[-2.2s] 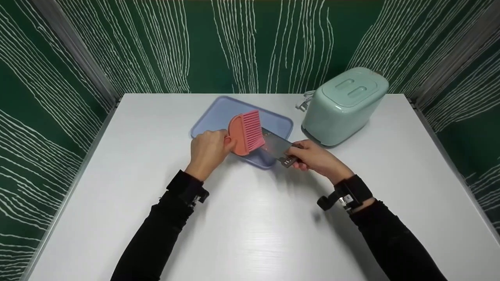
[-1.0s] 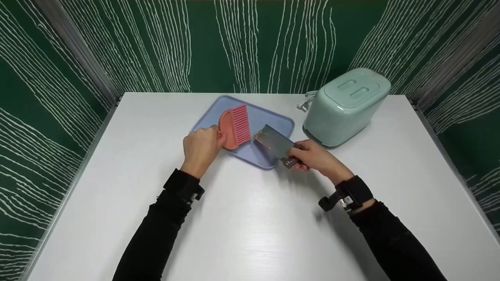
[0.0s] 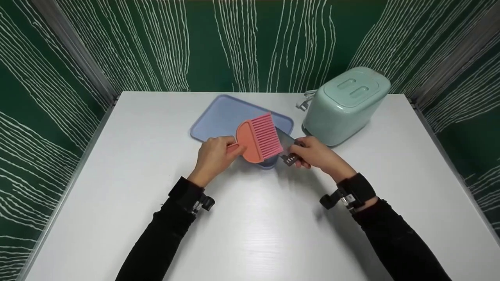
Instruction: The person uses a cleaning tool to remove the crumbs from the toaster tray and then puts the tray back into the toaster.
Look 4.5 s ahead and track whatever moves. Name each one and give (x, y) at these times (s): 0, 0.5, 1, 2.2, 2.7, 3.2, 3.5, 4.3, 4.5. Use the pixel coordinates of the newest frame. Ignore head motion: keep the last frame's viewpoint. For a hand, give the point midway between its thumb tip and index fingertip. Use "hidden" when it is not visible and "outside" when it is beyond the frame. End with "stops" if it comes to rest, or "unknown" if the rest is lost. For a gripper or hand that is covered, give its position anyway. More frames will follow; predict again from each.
orange hand brush with pink bristles: (254, 140) (245, 137) (235, 131) (244, 125) (250, 130) (240, 123) (236, 121) stops
metal toaster crumb tray: (284, 144) (279, 143) (276, 143) (278, 142) (277, 146) (273, 144) (271, 142) (273, 136) (275, 136)
left hand: (247, 148) (243, 143) (233, 137) (243, 137) (248, 142) (237, 135) (236, 129) (231, 132) (233, 133)

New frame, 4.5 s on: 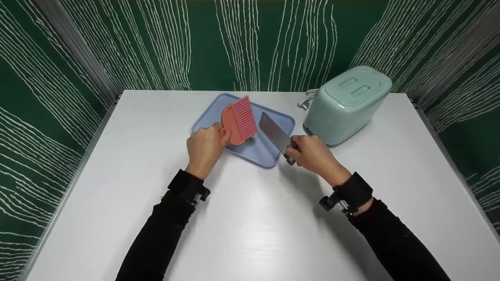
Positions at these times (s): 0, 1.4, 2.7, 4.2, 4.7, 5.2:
orange hand brush with pink bristles: (236, 123) (249, 136) (235, 126) (250, 138) (240, 133) (233, 129)
left hand: (234, 132) (243, 144) (231, 134) (243, 145) (236, 140) (228, 137)

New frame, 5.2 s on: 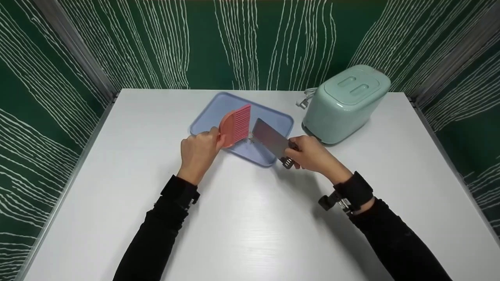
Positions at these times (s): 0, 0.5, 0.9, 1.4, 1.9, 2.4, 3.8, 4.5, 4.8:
orange hand brush with pink bristles: (232, 128) (233, 123) (232, 122) (233, 125) (229, 124) (248, 156) (249, 155) (240, 146) (237, 144)
metal toaster crumb tray: (272, 140) (272, 138) (269, 136) (269, 135) (272, 133) (275, 131) (269, 134) stops
left hand: (227, 135) (229, 135) (229, 134) (230, 136) (229, 139) (242, 161) (240, 159) (232, 153) (231, 151)

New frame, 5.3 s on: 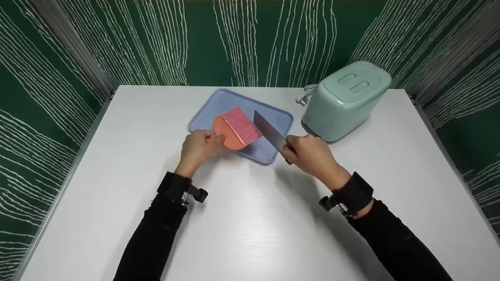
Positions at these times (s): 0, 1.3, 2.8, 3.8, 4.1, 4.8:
orange hand brush with pink bristles: (232, 130) (230, 120) (231, 119) (231, 119) (228, 118) (224, 117)
left hand: (228, 140) (228, 130) (228, 130) (229, 130) (225, 130) (223, 129)

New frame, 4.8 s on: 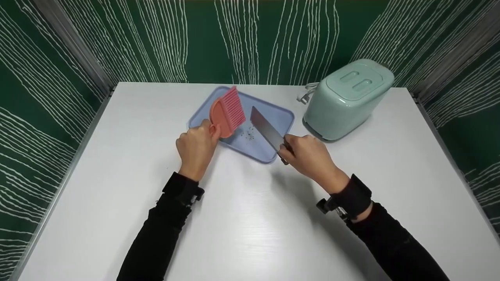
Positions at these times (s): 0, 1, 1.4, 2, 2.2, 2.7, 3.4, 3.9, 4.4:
orange hand brush with pink bristles: (225, 116) (236, 118) (232, 116) (236, 119) (235, 119) (232, 117) (237, 118) (233, 120) (232, 116)

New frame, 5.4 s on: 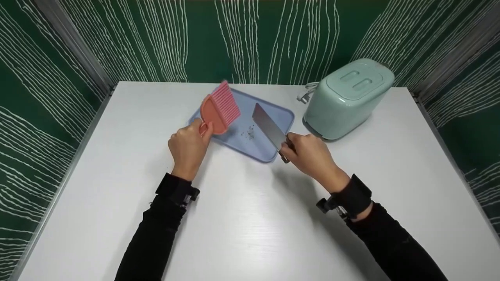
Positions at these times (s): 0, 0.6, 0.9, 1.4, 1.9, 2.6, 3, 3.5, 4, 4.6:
orange hand brush with pink bristles: (217, 112) (189, 109) (172, 111) (156, 122) (155, 130) stops
metal toaster crumb tray: (269, 128) (271, 128) (271, 128) (272, 129) (273, 130) (273, 131) (274, 132) (273, 131) (274, 125) (277, 118)
left hand: (216, 125) (192, 125) (177, 128) (161, 136) (158, 142) (157, 145) (158, 144) (182, 130) (232, 130) (276, 148)

